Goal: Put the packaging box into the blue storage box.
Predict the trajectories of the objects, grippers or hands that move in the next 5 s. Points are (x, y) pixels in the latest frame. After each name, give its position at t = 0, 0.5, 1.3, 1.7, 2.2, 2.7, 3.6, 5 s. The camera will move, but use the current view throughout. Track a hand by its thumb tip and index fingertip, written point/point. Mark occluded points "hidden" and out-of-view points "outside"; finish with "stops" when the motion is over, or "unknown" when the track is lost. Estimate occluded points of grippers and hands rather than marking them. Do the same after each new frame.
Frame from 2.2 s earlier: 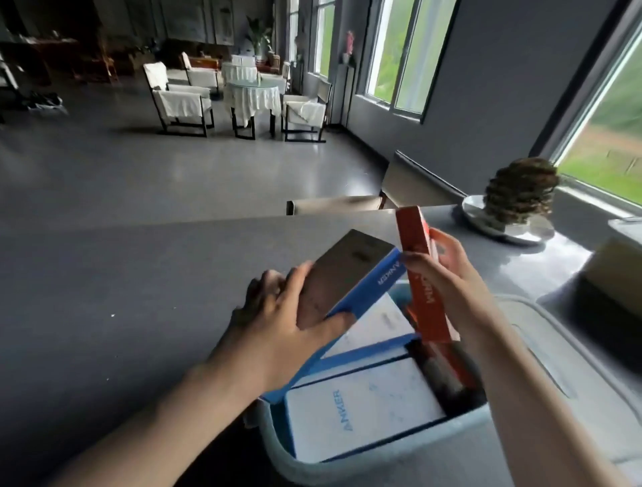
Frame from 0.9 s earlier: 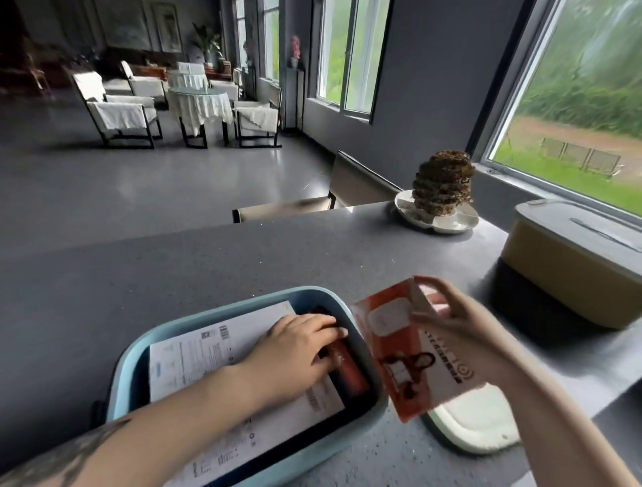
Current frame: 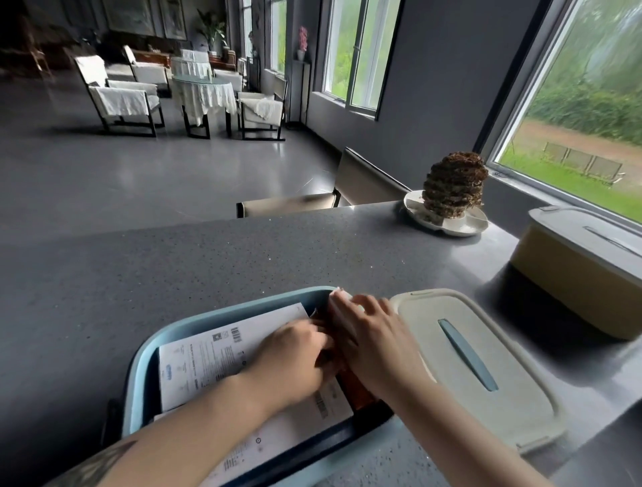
orange and white packaging box: (344, 316) (351, 348) (360, 364) (360, 364) (360, 364) hidden hidden hidden
slim orange packaging box: (352, 385) (342, 370) (342, 370) (342, 370) (342, 370) hidden hidden hidden
white lid with blue handle: (469, 356) (469, 356) (469, 356) (470, 358) (491, 326) (307, 324) (268, 386) (285, 379)
left hand: (344, 353)/(340, 350) (338, 344)/(331, 299) (418, 280)/(419, 260) (424, 316)/(426, 288) (433, 261)/(417, 268) (213, 341)/(167, 317) (354, 352)/(335, 307) (165, 434)/(142, 414)
right hand: (339, 328)/(331, 290) (350, 343)/(342, 315) (488, 386)/(514, 363) (474, 413)/(583, 423) (507, 381)/(613, 383) (372, 329)/(392, 267) (363, 360)/(350, 340) (200, 419)/(200, 364)

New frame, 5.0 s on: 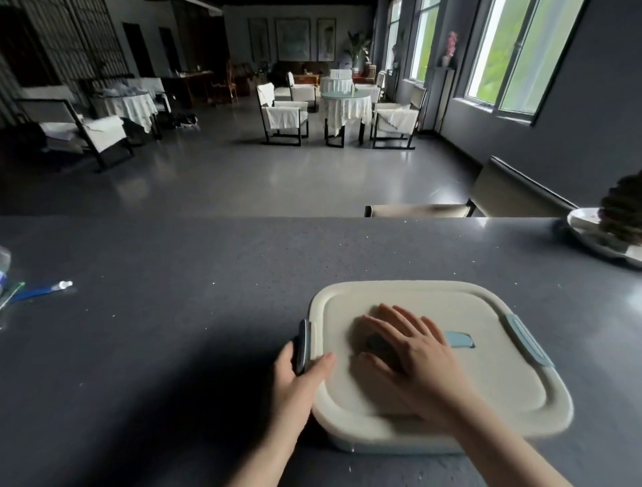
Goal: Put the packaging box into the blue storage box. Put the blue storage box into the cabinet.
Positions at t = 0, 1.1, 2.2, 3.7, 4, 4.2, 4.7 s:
blue storage box: (421, 447) (429, 446) outside hidden hidden hidden hidden
white lid with blue handle: (431, 351) (417, 350) outside hidden hidden hidden hidden
left hand: (334, 362)/(316, 345) (351, 348)/(312, 312) outside unknown
right hand: (364, 357)/(361, 320) (467, 340)/(462, 316) (247, 457)/(244, 336) unknown

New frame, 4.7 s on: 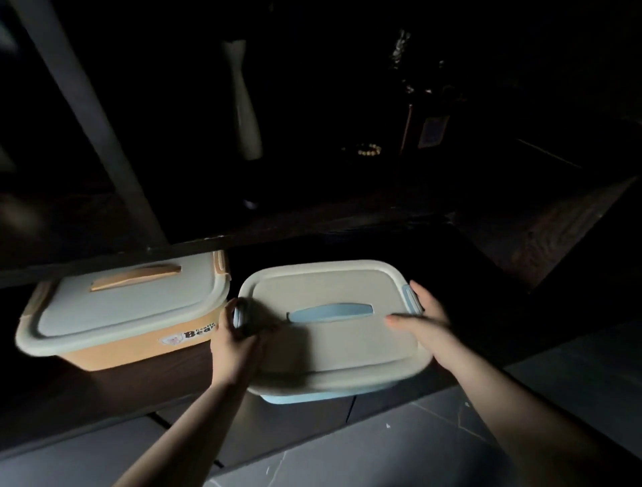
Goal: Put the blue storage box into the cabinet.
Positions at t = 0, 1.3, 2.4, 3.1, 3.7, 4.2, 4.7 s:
blue storage box: (329, 390) (332, 303) hidden hidden hidden hidden hidden
white lid with blue handle: (331, 319) (321, 254) hidden hidden hidden hidden hidden
left hand: (273, 333)/(246, 301) (315, 283)/(294, 263) unknown
right hand: (386, 323)/(406, 286) (334, 283)/(336, 251) unknown

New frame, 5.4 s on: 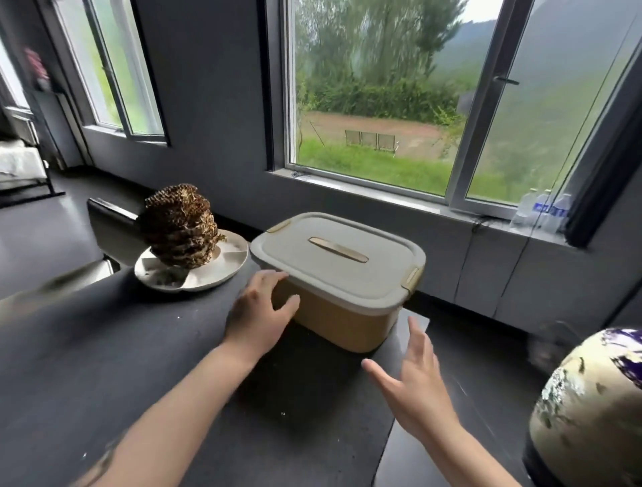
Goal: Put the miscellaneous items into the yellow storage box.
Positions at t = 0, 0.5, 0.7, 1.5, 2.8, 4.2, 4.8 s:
yellow storage box: (336, 316) (327, 319) (327, 342) hidden hidden hidden hidden
left hand: (295, 296)/(288, 275) (298, 232)/(279, 220) (284, 251)/(266, 236) unknown
right hand: (365, 357)/(412, 309) (372, 277)/(417, 259) (381, 292)/(419, 265) outside unknown

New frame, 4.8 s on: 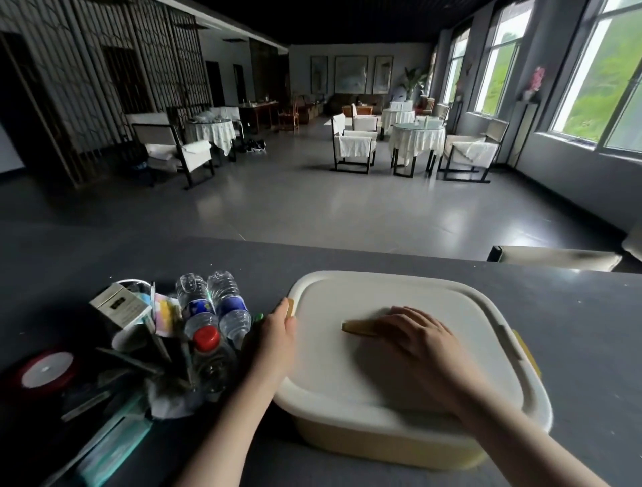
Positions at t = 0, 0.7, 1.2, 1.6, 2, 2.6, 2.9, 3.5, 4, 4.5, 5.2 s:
yellow storage box: (391, 437) (391, 437) (391, 437) (391, 437) (391, 437) (391, 437) (430, 371) (410, 358) stops
white lid with yellow handle: (401, 339) (406, 338) (435, 272) outside outside outside stops
clear bottle with blue label: (197, 303) (197, 303) (197, 303) (197, 303) (197, 303) (197, 303) (197, 303) (197, 303) (204, 320) (205, 318) (226, 215)
clear bottle with blue label: (230, 304) (230, 304) (230, 304) (230, 304) (230, 304) (230, 304) (230, 304) (230, 304) (230, 311) (238, 305) (355, 276)
left hand: (288, 314)/(285, 295) (274, 308)/(281, 296) (341, 278)/(331, 250) outside outside (591, 373)/(563, 318) (363, 359)/(337, 321) (153, 284)/(158, 269) (210, 290)/(181, 282) (211, 289)/(178, 281) (242, 197)/(198, 162)
right hand: (383, 338)/(377, 318) (389, 338)/(388, 322) (430, 265)/(427, 247) outside outside (580, 371)/(584, 342) (481, 375)/(511, 329) (234, 282)/(239, 253) (213, 289)/(238, 276) (226, 287)/(247, 282) (352, 269)/(362, 235)

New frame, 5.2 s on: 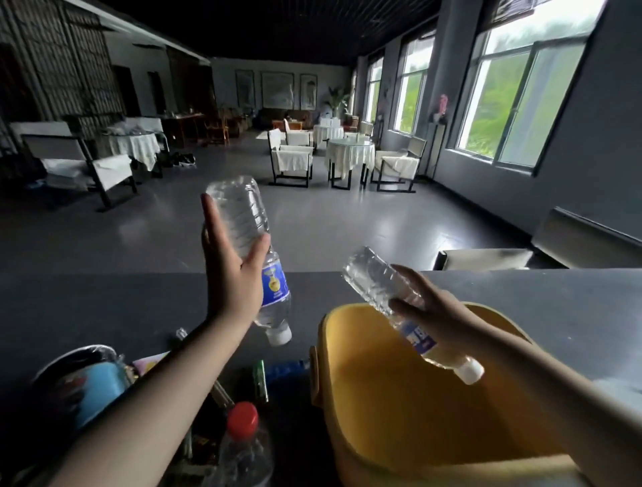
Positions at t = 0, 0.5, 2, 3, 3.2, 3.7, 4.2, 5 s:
clear bottle with blue label: (256, 259) (366, 298) (403, 405) (412, 408) stops
clear bottle with blue label: (406, 313) hidden (442, 407) stops
clear bottle with red cap and label: (244, 450) (244, 450) (244, 450) (307, 401) (457, 316) (480, 381) (486, 404) hidden
left hand: (263, 234)/(206, 195) (363, 267)/(286, 243) (361, 344)/(348, 325) (204, 443)/(198, 411) (348, 358)/(332, 327) (385, 360)/(355, 323) (372, 353)/(344, 324) (181, 374)/(185, 367)
right hand: (386, 303)/(388, 264) (386, 384)/(374, 344) (408, 420)/(381, 370) (299, 451)/(330, 359) (464, 335)/(475, 276) (462, 381)/(473, 331) (455, 379)/(465, 375) (241, 401)/(225, 381)

